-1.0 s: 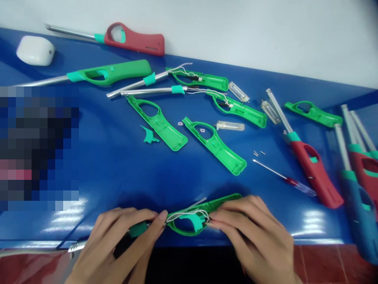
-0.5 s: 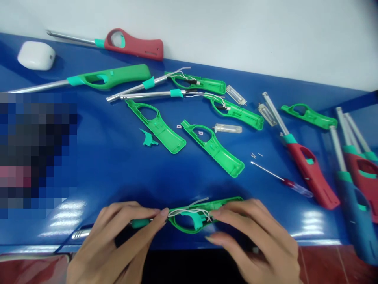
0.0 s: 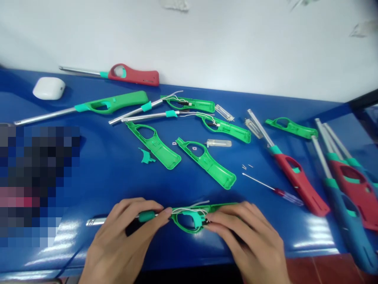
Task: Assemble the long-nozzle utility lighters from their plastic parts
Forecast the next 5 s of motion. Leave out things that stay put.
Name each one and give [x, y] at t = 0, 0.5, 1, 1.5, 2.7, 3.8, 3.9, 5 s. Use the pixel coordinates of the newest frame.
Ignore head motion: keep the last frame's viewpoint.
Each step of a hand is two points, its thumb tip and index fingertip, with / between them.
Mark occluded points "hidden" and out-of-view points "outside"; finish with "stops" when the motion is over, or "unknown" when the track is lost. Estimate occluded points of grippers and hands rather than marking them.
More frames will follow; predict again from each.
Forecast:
open green lighter body with metal nozzle: [184, 215] [184, 211] [185, 210] [186, 210] [189, 211] stops
clear plastic fuel tank: [219, 143] [219, 143] [219, 143] [219, 143] [219, 143] [219, 143] [219, 143] [236, 145]
right hand: [215, 222]/[208, 221] [215, 218]/[210, 216] [214, 215]/[210, 215] [214, 217]/[211, 215] [215, 216]/[202, 209] [245, 188]/[232, 172] [240, 165]/[231, 147] [239, 149]/[233, 146]

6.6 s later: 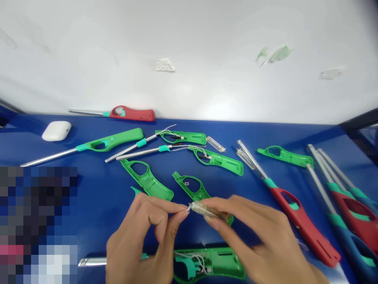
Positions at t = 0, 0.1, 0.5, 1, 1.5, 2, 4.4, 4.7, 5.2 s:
clear plastic fuel tank: [208, 211] [208, 212] [212, 211] [210, 215] [201, 218] [196, 225] [235, 221] [232, 258] [220, 259]
small metal valve lever: [188, 208] [189, 208] [190, 209] [189, 208] [189, 212] [185, 220] hidden hidden hidden
left hand: [172, 210]/[158, 246] [173, 210]/[156, 248] [175, 209]/[160, 254] [189, 216]/[169, 255] [174, 214]/[161, 257] [167, 222]/[157, 270] unknown
right hand: [211, 216]/[202, 210] [210, 216]/[202, 210] [217, 217]/[205, 207] [216, 221]/[201, 207] [225, 231]/[202, 224] [226, 241]/[197, 239] [241, 230]/[233, 223] [256, 273]/[239, 263] [235, 268]/[220, 260]

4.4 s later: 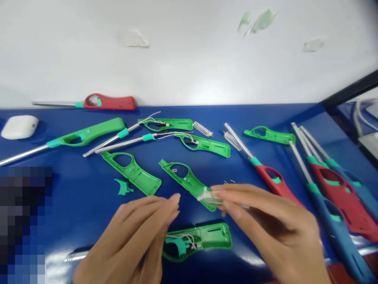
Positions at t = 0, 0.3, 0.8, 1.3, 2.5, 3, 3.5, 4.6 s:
open green lighter body with metal nozzle: [171, 242] [173, 238] [175, 240] [174, 241] [174, 243] [174, 244] [178, 243] [162, 257]
clear plastic fuel tank: [217, 200] [218, 234] [207, 236] [206, 236] [206, 238] [209, 235] [210, 235] [206, 247]
green lighter casing half: [189, 182] [189, 182] [189, 182] [189, 182] [189, 182] [189, 182] [189, 182] [186, 228]
right hand: [224, 207]/[214, 201] [240, 243]/[224, 237] [222, 242]/[207, 237] [221, 242]/[205, 238] [224, 243]/[204, 240] [234, 243]/[203, 235] [235, 247]/[203, 234] [237, 241]/[203, 228]

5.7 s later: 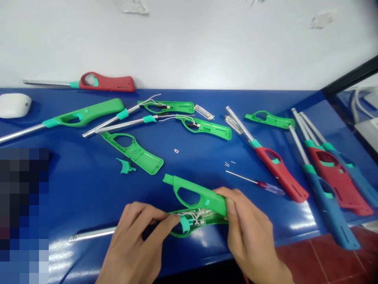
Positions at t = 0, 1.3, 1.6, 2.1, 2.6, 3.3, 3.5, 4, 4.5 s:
open green lighter body with metal nozzle: [176, 221] [182, 225] [185, 225] [184, 226] [183, 228] [181, 227] [182, 228] [183, 234] [182, 235]
clear plastic fuel tank: [206, 212] [218, 215] [220, 213] [222, 213] [219, 216] hidden hidden hidden hidden
green lighter casing half: [199, 196] [211, 177] stops
left hand: [155, 222]/[179, 220] [158, 230]/[178, 223] [167, 215]/[180, 222] [168, 215]/[179, 220] [166, 216]/[179, 220] [157, 218]/[182, 219] [156, 222]/[183, 222] [170, 228]/[185, 226] [164, 226]/[185, 224]
right hand: [228, 203]/[212, 194] [210, 229]/[202, 214] [209, 230]/[202, 214] [208, 233]/[200, 216] [205, 231]/[197, 224] [203, 226]/[199, 223] [203, 225]/[198, 222] [202, 228]/[199, 224] [202, 229]/[199, 225]

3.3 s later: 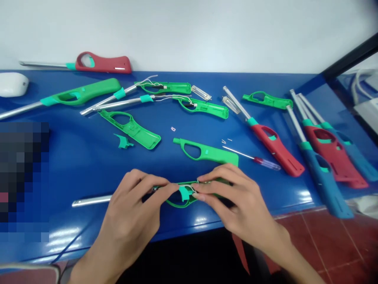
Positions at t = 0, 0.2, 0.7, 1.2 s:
left hand: [153, 188]/[177, 187] [153, 191]/[179, 190] [166, 195]/[180, 194] [160, 192]/[180, 192]

